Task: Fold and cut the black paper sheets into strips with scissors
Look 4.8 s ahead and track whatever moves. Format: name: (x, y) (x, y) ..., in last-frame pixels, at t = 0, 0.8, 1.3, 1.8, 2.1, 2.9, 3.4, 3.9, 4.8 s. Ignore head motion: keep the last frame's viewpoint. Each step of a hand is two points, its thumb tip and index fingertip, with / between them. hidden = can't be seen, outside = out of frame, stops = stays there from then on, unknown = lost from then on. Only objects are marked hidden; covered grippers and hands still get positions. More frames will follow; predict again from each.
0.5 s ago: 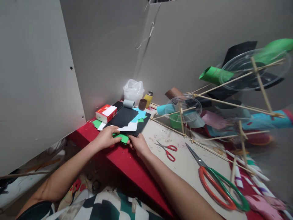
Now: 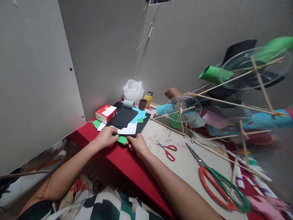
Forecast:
green paper sheet: (122, 140) (121, 141) (118, 143) (117, 143) (117, 143) (116, 143) (116, 141) (119, 141) (124, 145)
left hand: (116, 137)/(119, 138) (116, 137)/(117, 139) (115, 137)/(117, 140) (115, 138)/(117, 140) (115, 138)/(117, 139) (115, 138)/(117, 140) (114, 134)/(115, 126) (115, 134)/(116, 127) unknown
right hand: (125, 133)/(125, 139) (125, 135)/(129, 137) (123, 139)/(123, 142) (120, 137)/(119, 140) (120, 138)/(119, 140) (119, 136)/(118, 140) (120, 137)/(120, 139) (124, 137)/(124, 139) (130, 146)/(134, 148)

